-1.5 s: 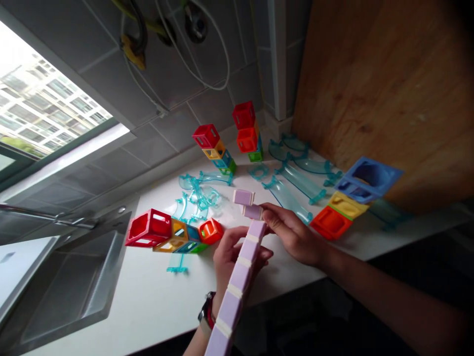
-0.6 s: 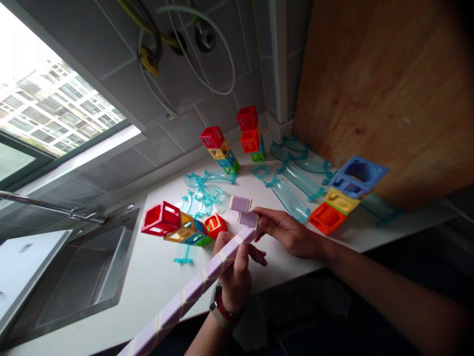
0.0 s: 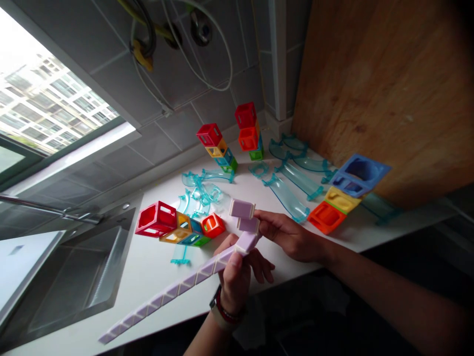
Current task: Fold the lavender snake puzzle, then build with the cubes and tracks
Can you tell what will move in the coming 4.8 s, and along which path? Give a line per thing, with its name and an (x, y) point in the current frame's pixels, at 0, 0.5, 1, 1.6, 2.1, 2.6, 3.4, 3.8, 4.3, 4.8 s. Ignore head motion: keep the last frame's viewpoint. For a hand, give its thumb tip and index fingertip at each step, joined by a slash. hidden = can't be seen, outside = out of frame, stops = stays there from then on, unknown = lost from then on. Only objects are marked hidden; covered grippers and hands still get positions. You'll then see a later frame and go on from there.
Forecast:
lavender snake puzzle: (211, 269) (223, 269) (209, 258) (210, 258) (210, 258) (218, 259) (222, 257) (222, 260) (228, 254) (218, 247)
left hand: (240, 249)/(250, 257) (253, 241)/(253, 239) (234, 241)/(245, 255) (238, 240)/(244, 249) (241, 239)/(244, 248) (241, 234)/(240, 254) (241, 242)/(237, 253) (244, 241)/(238, 223) (251, 245)/(244, 222) (237, 237)/(232, 217)
right hand: (258, 227)/(240, 229) (258, 217)/(257, 231) (262, 230)/(249, 239) (261, 234)/(250, 236) (251, 240)/(247, 232) (258, 242)/(243, 221) (251, 237)/(241, 255) (244, 247)/(237, 245) (249, 232)/(245, 224) (255, 225)/(238, 215)

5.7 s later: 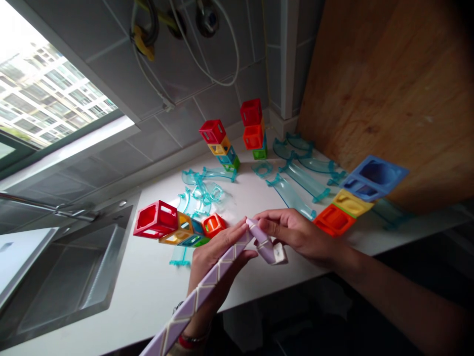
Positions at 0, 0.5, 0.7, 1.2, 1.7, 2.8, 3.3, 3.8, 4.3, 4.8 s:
lavender snake puzzle: (226, 261) (226, 260) (229, 254) (230, 261) (216, 260) (226, 254) (234, 254) (232, 257) (243, 256) (238, 253)
left hand: (256, 253)/(249, 224) (256, 250)/(243, 226) (250, 250)/(237, 224) (250, 248)/(244, 243) (237, 240)/(238, 242) (256, 249)/(247, 229) (255, 258)/(241, 237) (247, 274)/(239, 238) (269, 261)/(242, 228) (264, 262)/(238, 238)
right hand: (259, 225)/(246, 228) (257, 239)/(250, 213) (260, 234)/(258, 209) (262, 252)/(259, 221) (262, 251)/(251, 257) (255, 263)/(248, 221) (262, 249)/(255, 232) (265, 260)/(256, 236) (271, 230)/(253, 225) (265, 235)/(255, 225)

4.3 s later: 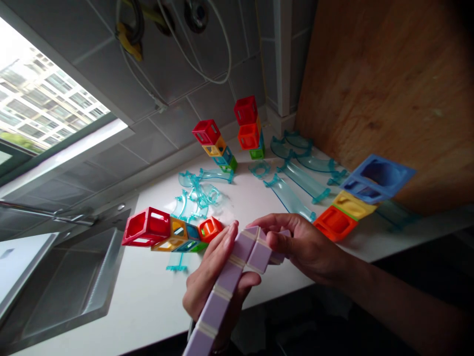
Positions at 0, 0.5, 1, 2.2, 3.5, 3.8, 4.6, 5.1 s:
lavender snake puzzle: (234, 268) (231, 263) (226, 265) (219, 258) (219, 267) (221, 264) (242, 258) (248, 262)
left hand: (263, 273)/(233, 238) (257, 273)/(231, 247) (250, 269)/(231, 255) (257, 267)/(243, 235) (258, 269)/(238, 237) (252, 260)/(232, 231) (233, 251)/(240, 235) (258, 245)/(252, 247)
right hand: (264, 239)/(247, 232) (259, 244)/(249, 232) (263, 248)/(261, 236) (255, 238)/(248, 254) (256, 240)/(241, 250) (253, 239)/(236, 244) (257, 238)/(258, 233) (259, 231)/(260, 231)

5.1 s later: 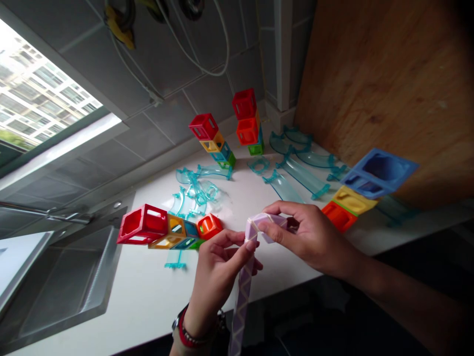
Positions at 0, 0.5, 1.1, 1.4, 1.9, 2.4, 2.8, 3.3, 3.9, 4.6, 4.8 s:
lavender snake puzzle: (247, 259) (252, 257) (265, 252) (254, 307) (264, 295) (278, 304) (275, 297) (281, 292) (267, 302) (280, 311) (281, 315)
left hand: (258, 241)/(252, 243) (260, 239)/(250, 241) (265, 263)/(253, 244) (250, 303)/(240, 280) (260, 305)/(244, 277) (279, 317)/(263, 281) (266, 304)/(264, 270) (270, 295)/(272, 268) (270, 306)/(255, 265) (269, 330)/(263, 293) (272, 338)/(259, 287)
right hand: (259, 228)/(260, 227) (261, 226)/(261, 223) (267, 253)/(259, 255) (265, 294)/(247, 290) (273, 283)/(250, 275) (281, 277)/(251, 253) (280, 273)/(252, 252) (280, 258)/(256, 249) (283, 268)/(250, 268) (286, 302)/(282, 308) (293, 317)/(276, 313)

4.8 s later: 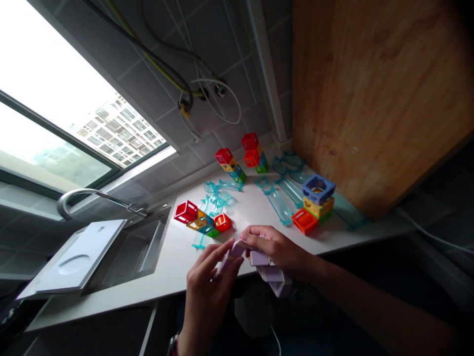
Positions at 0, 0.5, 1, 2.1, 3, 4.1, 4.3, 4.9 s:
lavender snake puzzle: (243, 248) (245, 249) (246, 245) (244, 253) (251, 260) (227, 232) (230, 233) (245, 231)
left hand: (240, 261)/(237, 241) (246, 265)/(238, 245) (238, 264)/(239, 250) (241, 261)/(243, 265) (236, 270)/(239, 273) (220, 230)/(224, 225) (224, 232)/(229, 227) (237, 236)/(232, 233)
right hand: (239, 235)/(241, 248) (245, 227)/(240, 239) (248, 226)/(243, 233) (239, 254)/(238, 248) (238, 238)/(242, 256) (244, 256)/(230, 243) (247, 260)/(232, 247) (247, 231)/(259, 229)

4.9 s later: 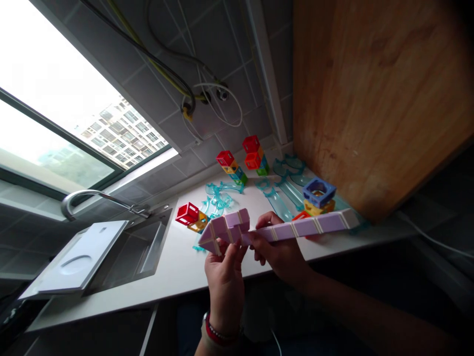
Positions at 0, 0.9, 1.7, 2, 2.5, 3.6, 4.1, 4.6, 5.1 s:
lavender snake puzzle: (246, 233) (236, 241) (236, 239) (234, 242) (232, 251) (221, 261) (222, 261) (219, 267) (232, 280)
left hand: (238, 238)/(233, 235) (227, 244)/(220, 240) (225, 246)/(218, 236) (219, 250)/(220, 236) unknown
right hand: (248, 234)/(259, 232) (241, 247)/(242, 246) (241, 247)/(241, 247) (239, 254)/(238, 253) (241, 257)/(234, 247) (242, 275)/(233, 255) (243, 277)/(228, 261) (246, 268)/(241, 258) (250, 289)/(235, 268)

